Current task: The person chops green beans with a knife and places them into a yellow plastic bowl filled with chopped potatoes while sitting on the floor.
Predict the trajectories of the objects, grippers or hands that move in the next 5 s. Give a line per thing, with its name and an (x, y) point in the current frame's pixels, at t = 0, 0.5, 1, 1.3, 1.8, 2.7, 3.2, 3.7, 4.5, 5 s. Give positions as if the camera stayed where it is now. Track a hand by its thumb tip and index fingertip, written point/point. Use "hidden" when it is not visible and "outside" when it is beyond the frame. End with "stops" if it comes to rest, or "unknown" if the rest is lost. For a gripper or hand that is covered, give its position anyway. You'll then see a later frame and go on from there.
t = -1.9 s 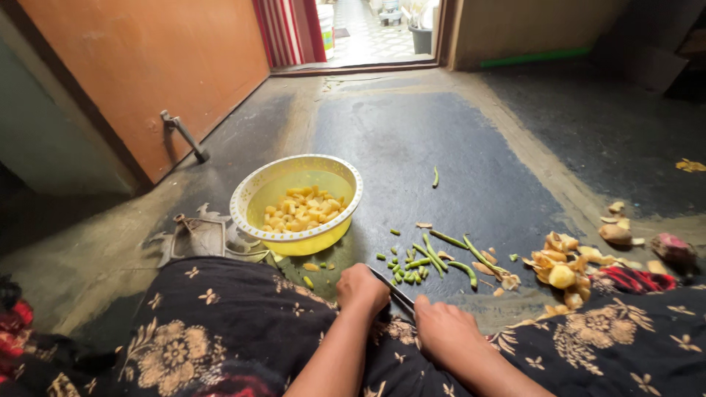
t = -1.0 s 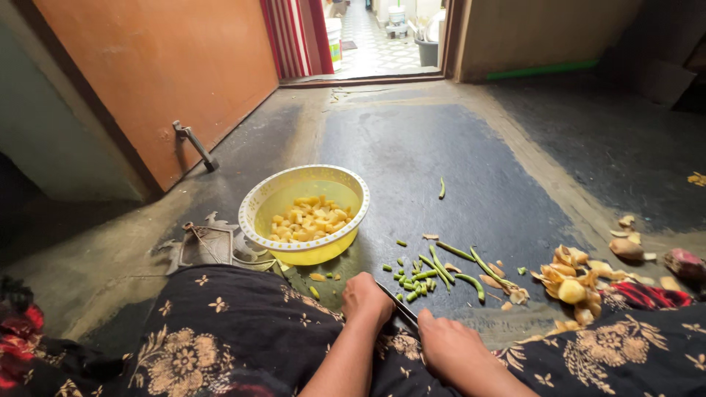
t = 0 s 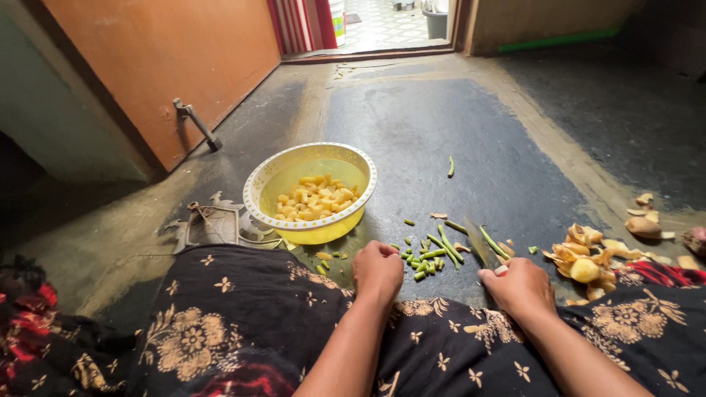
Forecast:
kitchen knife with red handle: (483, 248) (489, 244) (476, 244) (424, 246) (413, 274) (434, 254) (465, 244) (445, 260) (453, 237) (430, 245)
left hand: (391, 259)/(393, 254) (416, 272)/(414, 273) (416, 274)/(414, 275) (420, 263)/(429, 279) (380, 271)/(379, 270) (389, 274)/(374, 263) (396, 283)/(382, 270) (369, 256)/(368, 259) (422, 288)/(432, 278) (420, 284)/(418, 274)
right hand: (484, 273)/(500, 278) (490, 276)/(503, 270) (483, 277)/(490, 265) (434, 287)/(430, 275) (437, 294)/(440, 291) (447, 282)/(455, 286) (465, 272)/(466, 286) (453, 286)/(453, 294) (462, 266)/(456, 267) (445, 271)/(438, 272)

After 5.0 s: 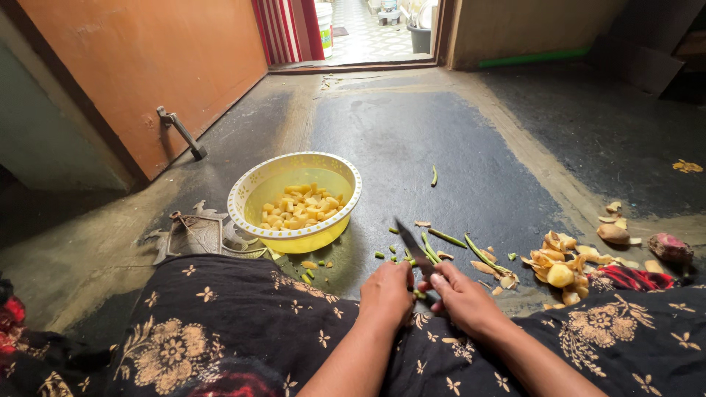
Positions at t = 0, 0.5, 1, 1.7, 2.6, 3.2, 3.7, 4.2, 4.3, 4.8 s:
kitchen knife with red handle: (418, 253) (417, 259) (431, 252) (403, 272) (399, 295) (404, 287) (400, 295) (398, 284) (399, 293) (400, 293)
left hand: (409, 291)/(407, 281) (376, 271)/(373, 270) (381, 281)/(388, 282) (371, 280)/(377, 279) (366, 298)/(367, 287) (387, 301)/(369, 289) (365, 277)/(369, 277) (370, 276)/(375, 277) (369, 279)/(369, 278) (383, 290)/(377, 284)
right hand: (433, 278)/(426, 279) (431, 293)/(436, 280) (444, 279)/(443, 278) (423, 299)/(437, 304) (426, 319)/(431, 314) (432, 314)/(437, 308) (433, 319)/(429, 312) (420, 315)/(431, 312) (417, 316)/(429, 314) (432, 316)/(431, 312)

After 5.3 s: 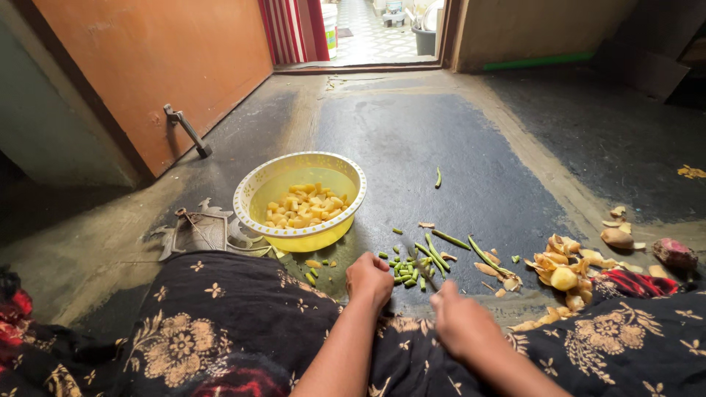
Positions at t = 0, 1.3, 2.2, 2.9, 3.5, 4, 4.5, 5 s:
kitchen knife with red handle: (422, 270) (461, 248) (429, 267) (439, 290) (405, 292) (404, 275) (409, 273) (412, 279)
slender green bean: (429, 254) (464, 275) hidden hidden hidden (382, 252) (395, 276) (396, 281)
left hand: (381, 275)/(383, 268) (422, 302)/(413, 300) (384, 278)/(392, 280) (402, 330)/(400, 328) (363, 276)/(366, 274) (376, 263)/(374, 262) (391, 282)/(388, 276) (381, 288)/(387, 282)
right hand: (436, 296)/(449, 300) (464, 290)/(478, 287) (437, 301)/(446, 310) (445, 322)/(456, 335) (424, 305)/(432, 311) (428, 291)/(439, 298) (430, 292)/(440, 300) (430, 299)/(442, 306)

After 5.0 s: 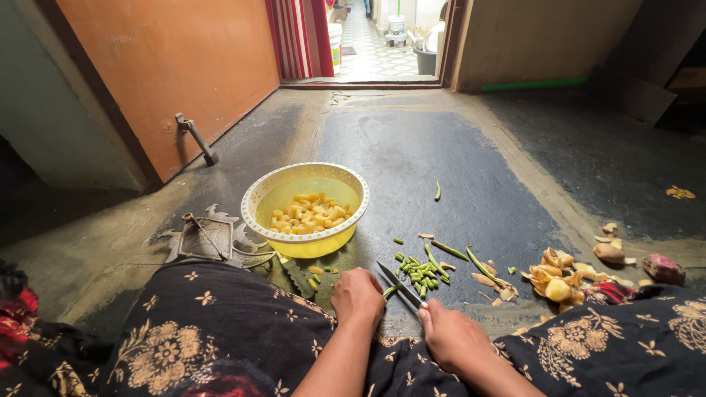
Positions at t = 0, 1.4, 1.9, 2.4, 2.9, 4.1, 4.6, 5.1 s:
kitchen knife with red handle: (405, 290) (410, 272) (417, 283) (406, 303) (409, 291) (419, 290) (440, 243) (424, 254)
slender green bean: (389, 291) (393, 271) (390, 281) (388, 298) (389, 298) (381, 255) (407, 276) (407, 273)
left hand: (375, 297)/(380, 292) (384, 282)/(382, 278) (386, 294)/(379, 290) (379, 305)/(373, 299) (372, 309)/(361, 302) (377, 268)/(380, 271) (402, 285)/(398, 282) (404, 280)/(401, 278)
right hand: (422, 309)/(434, 317) (426, 294)/(432, 294) (437, 305)/(446, 307) (429, 329)/(437, 323) (428, 323)/(438, 322) (421, 310)/(423, 318) (448, 277)/(442, 266) (444, 282)/(440, 271)

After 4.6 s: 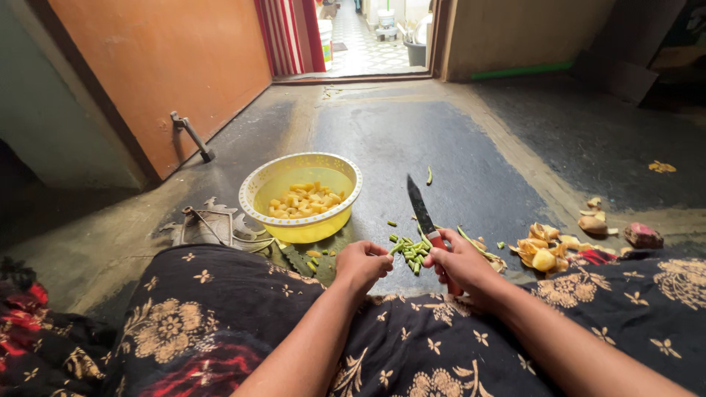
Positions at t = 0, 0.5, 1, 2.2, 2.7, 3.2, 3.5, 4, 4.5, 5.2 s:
kitchen knife with red handle: (424, 217) (406, 225) (401, 248) (387, 281) (402, 262) (392, 285) (390, 281) (388, 275) (389, 291) (411, 250)
slender green bean: (394, 250) (393, 246) (382, 269) hidden (370, 271) (375, 271) hidden hidden hidden (373, 277)
left hand: (390, 259)/(386, 257) (390, 252)/(388, 251) (365, 269)/(362, 267) (357, 280)/(352, 275) (364, 282)/(355, 276) (358, 277)/(355, 272) (352, 273)/(354, 271) (370, 283)/(363, 279) (359, 293)/(351, 279) (362, 287)/(355, 283)
right hand: (431, 248)/(426, 239) (425, 249)/(422, 241) (423, 269)/(427, 265) (423, 316)/(420, 300) (419, 292)/(423, 284) (417, 310)/(419, 302) (415, 307)/(423, 301) (420, 305)/(420, 294) (411, 313)/(416, 305) (429, 276)/(433, 269)

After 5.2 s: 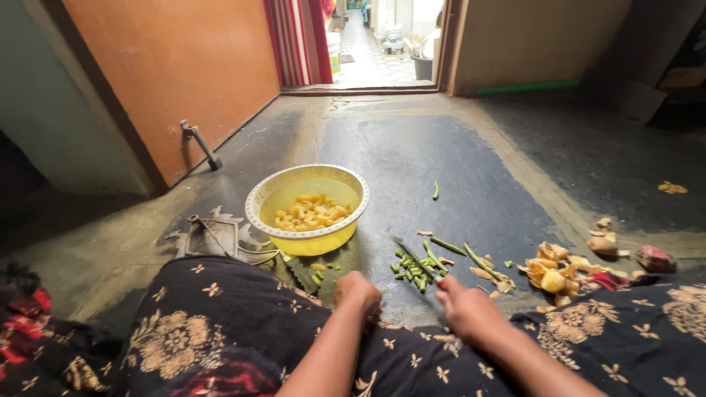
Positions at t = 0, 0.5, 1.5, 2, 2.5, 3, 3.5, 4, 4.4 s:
kitchen knife with red handle: (421, 265) (409, 266) (398, 271) (399, 261) (385, 288) (393, 312) (411, 271) (474, 248) (485, 246)
left hand: (371, 301)/(364, 296) (377, 308)/(367, 298) (368, 307)/(363, 299) (385, 290)/(386, 293) (375, 287)/(359, 290) (368, 314)/(357, 299) (324, 259)/(320, 261) (318, 255)/(325, 260) (327, 252)/(334, 257)
right hand: (439, 292)/(443, 285) (433, 292)/(434, 294) (419, 302)/(425, 298) (423, 289)/(430, 294) (414, 305)/(417, 304) (409, 327)/(417, 327) (429, 301)/(438, 303) (487, 275)/(485, 281) (496, 275)/(498, 277)

